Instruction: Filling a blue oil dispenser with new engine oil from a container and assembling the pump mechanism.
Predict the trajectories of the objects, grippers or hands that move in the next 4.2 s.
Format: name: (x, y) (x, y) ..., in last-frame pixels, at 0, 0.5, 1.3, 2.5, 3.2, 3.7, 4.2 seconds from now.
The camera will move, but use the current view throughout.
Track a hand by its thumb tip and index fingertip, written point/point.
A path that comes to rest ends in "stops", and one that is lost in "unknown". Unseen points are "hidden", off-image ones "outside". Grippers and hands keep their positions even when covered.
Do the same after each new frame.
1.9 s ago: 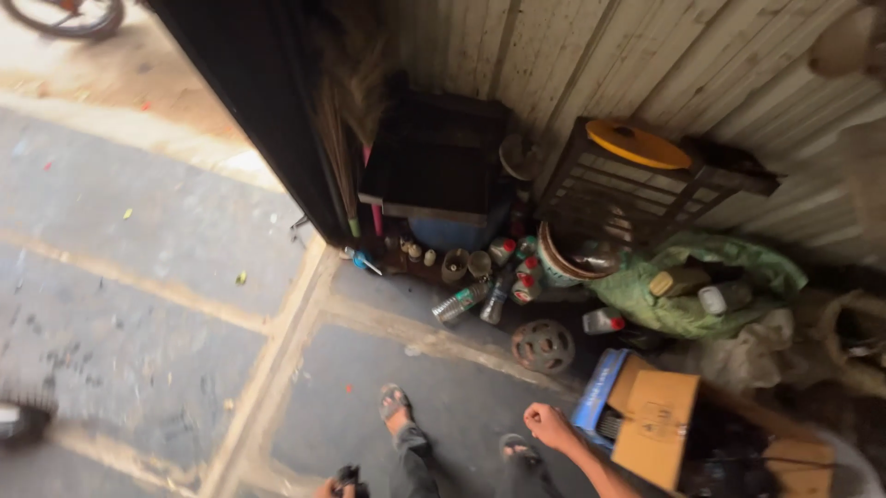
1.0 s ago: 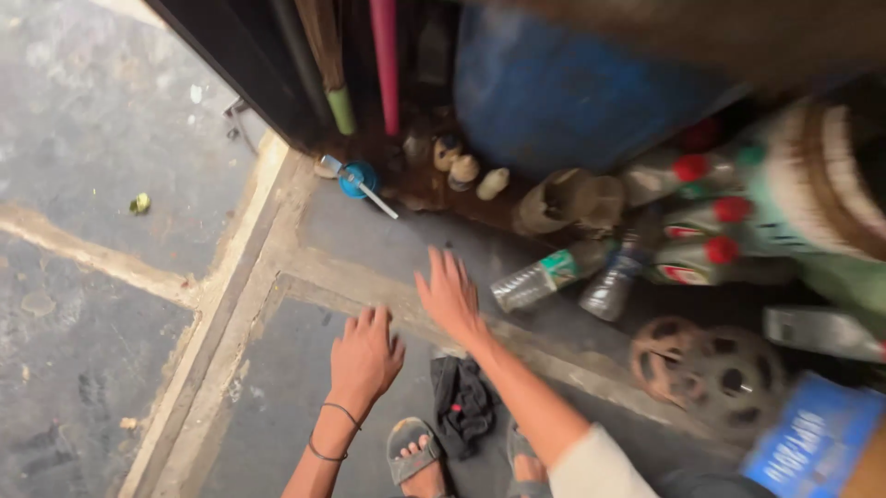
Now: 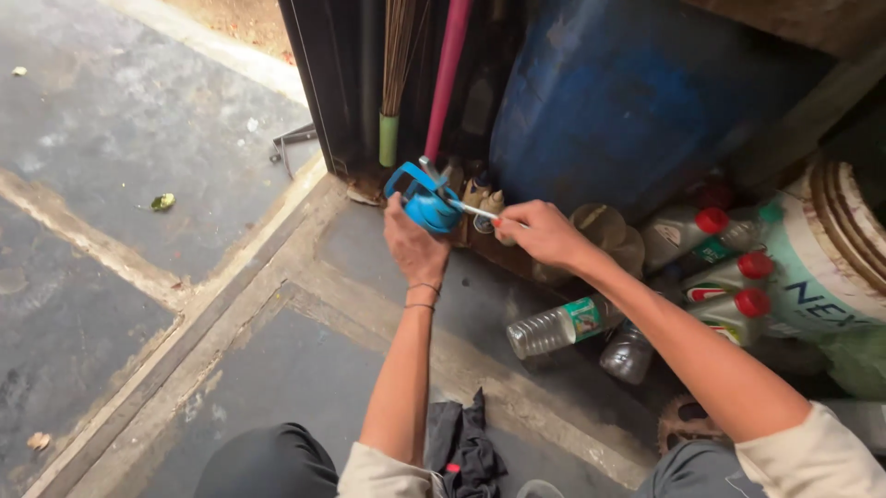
blue oil can body: (431, 213) (517, 288) (512, 301) (465, 264) (482, 265) (499, 269) (482, 268)
blue pump top with spout and handle: (433, 188) (525, 265) (512, 274) (482, 241) (488, 242) (509, 251) (501, 248)
left hand: (455, 221)/(395, 194) (547, 301)/(495, 275) (480, 294)/(498, 287) (426, 258)/(463, 249) (510, 270)/(490, 248) (532, 276)/(506, 258) (513, 288)/(496, 273)
right hand: (497, 228)/(497, 231) (519, 236)/(540, 248) (498, 250)/(532, 266) (505, 257)/(500, 252) (529, 249)/(512, 233) (574, 191)/(569, 184) (615, 214)/(605, 212)

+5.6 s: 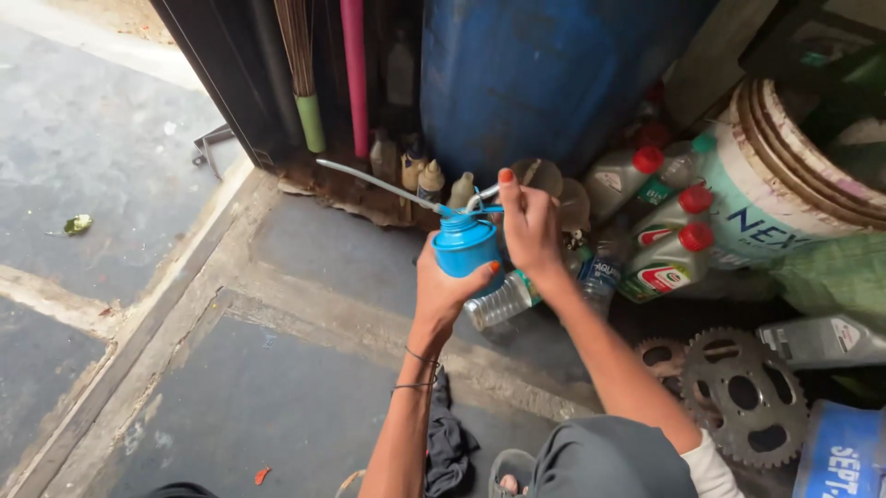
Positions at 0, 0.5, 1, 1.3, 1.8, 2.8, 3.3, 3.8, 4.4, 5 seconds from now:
blue oil can body: (467, 250) (478, 253) (448, 262) (486, 279) (469, 258) (413, 255) (405, 260) (406, 259) (403, 272) (388, 287)
blue pump top with spout and handle: (462, 216) (477, 223) (449, 237) (490, 245) (468, 218) (414, 224) (406, 226) (404, 228) (401, 224) (414, 215)
left hand: (495, 264)/(465, 232) (500, 262)/(465, 238) (476, 272)/(449, 248) (513, 277)/(489, 252) (488, 273)/(477, 227) (380, 266)/(401, 243) (372, 265)/(409, 251) (376, 268)/(403, 249) (388, 287)/(403, 262) (401, 306)/(369, 275)
right hand: (505, 173)/(503, 201) (544, 165)/(540, 173) (598, 154)/(609, 137) (549, 173)/(553, 164) (488, 219)/(475, 222) (426, 232)/(431, 227) (421, 233)/(433, 237) (417, 237)/(423, 231) (417, 227)/(426, 226) (429, 218)/(436, 236)

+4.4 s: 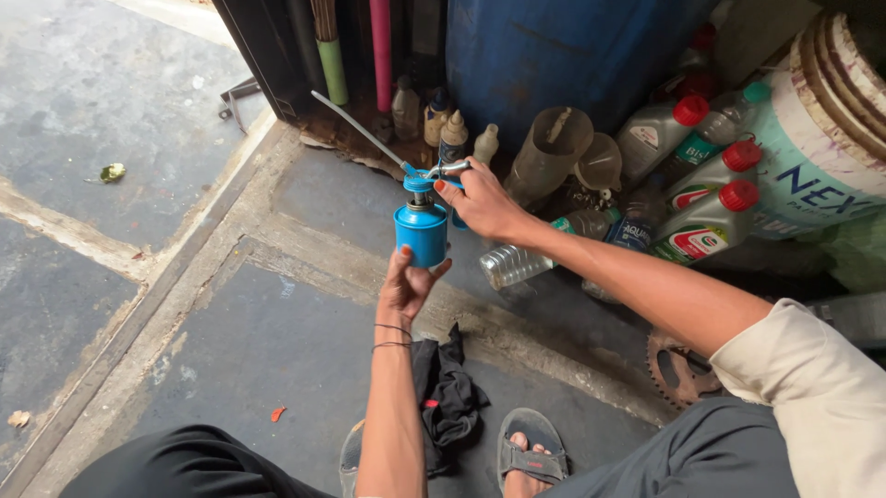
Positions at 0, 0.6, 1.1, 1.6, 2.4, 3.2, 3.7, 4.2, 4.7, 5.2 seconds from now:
blue oil can body: (421, 235) (407, 252) (397, 254) stops
blue pump top with spout and handle: (419, 181) (434, 175) (445, 246) (463, 237) stops
black rag with red tag: (444, 398) (444, 398) (444, 398) (444, 398) (535, 239) (573, 293) (592, 272) (581, 347) (566, 357) (506, 348)
left hand: (404, 249)/(422, 226) (419, 272)/(387, 240) (401, 260)/(342, 245) (478, 404)/(501, 371) (491, 225)/(503, 226) (564, 278)/(560, 258) (597, 291)/(603, 301) (556, 372)/(548, 349) (554, 385)/(563, 347) (563, 359)/(551, 352)
right hand: (436, 186)/(446, 187) (450, 180)/(457, 199) (452, 247)/(469, 261) (494, 235)/(503, 225) (489, 219)/(498, 227) (575, 276)/(565, 290) (608, 276)/(595, 293) (716, 225)/(724, 214) (749, 166)/(733, 171) (724, 207)/(745, 200)

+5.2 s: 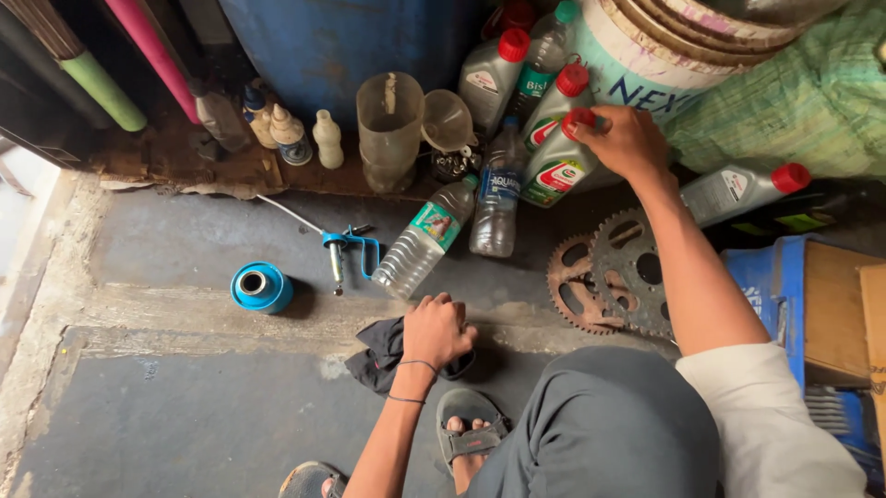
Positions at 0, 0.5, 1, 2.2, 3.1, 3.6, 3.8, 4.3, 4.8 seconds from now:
grey engine oil bottle: (486, 82) (486, 82) (486, 82) (492, 43) (124, 403) (196, 378) (199, 371) (228, 369) (242, 373)
red bottle cap: (514, 44) (514, 44) (514, 44) outside (116, 294) (184, 368) (191, 366) (222, 365) (238, 365)
left hand: (469, 330)/(456, 326) (465, 330)/(455, 317) (466, 328)/(456, 317) (461, 281)/(440, 267) (221, 366)/(91, 259) (242, 380)/(143, 340) (247, 376)/(152, 341) (266, 381)/(183, 344) (280, 382)/(201, 348)
right hand: (571, 132)/(587, 120) (582, 134)/(595, 104) (555, 123)/(577, 102) outside (73, 390)/(28, 327) (215, 383)/(152, 368) (217, 383)/(169, 372) (249, 374)/(192, 377) (265, 357)/(214, 370)

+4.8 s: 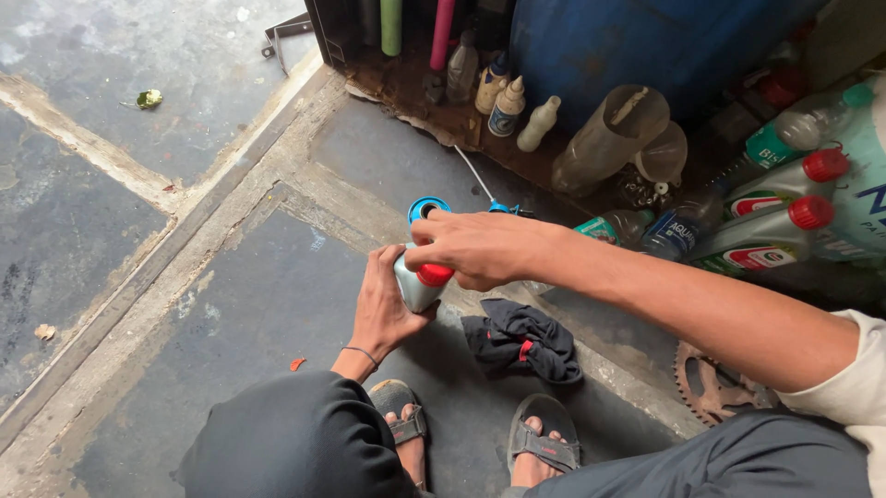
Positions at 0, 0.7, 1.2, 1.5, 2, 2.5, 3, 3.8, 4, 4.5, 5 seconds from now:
grey engine oil bottle: (417, 281) (424, 283) (419, 279) (390, 249) (349, 237) (345, 241) (348, 239) (346, 241) (346, 238) (344, 237) (343, 231)
red bottle cap: (435, 271) (442, 273) (469, 220) (521, 200) (549, 199) (563, 202) stops
left hand: (434, 304)/(401, 245) (440, 311)/(409, 248) (439, 302)/(397, 249) (410, 272)/(375, 223) (376, 256)/(366, 196) (375, 256)/(371, 195) (378, 255)/(376, 192) (373, 253)/(379, 194) (373, 252)/(380, 194) (373, 253)/(381, 194) (369, 245)/(380, 190)
right hand: (459, 275)/(420, 265) (442, 305)/(427, 254) (464, 246)/(461, 212) (512, 223)/(514, 194) (542, 216)/(545, 192) (555, 225)/(556, 196) stops

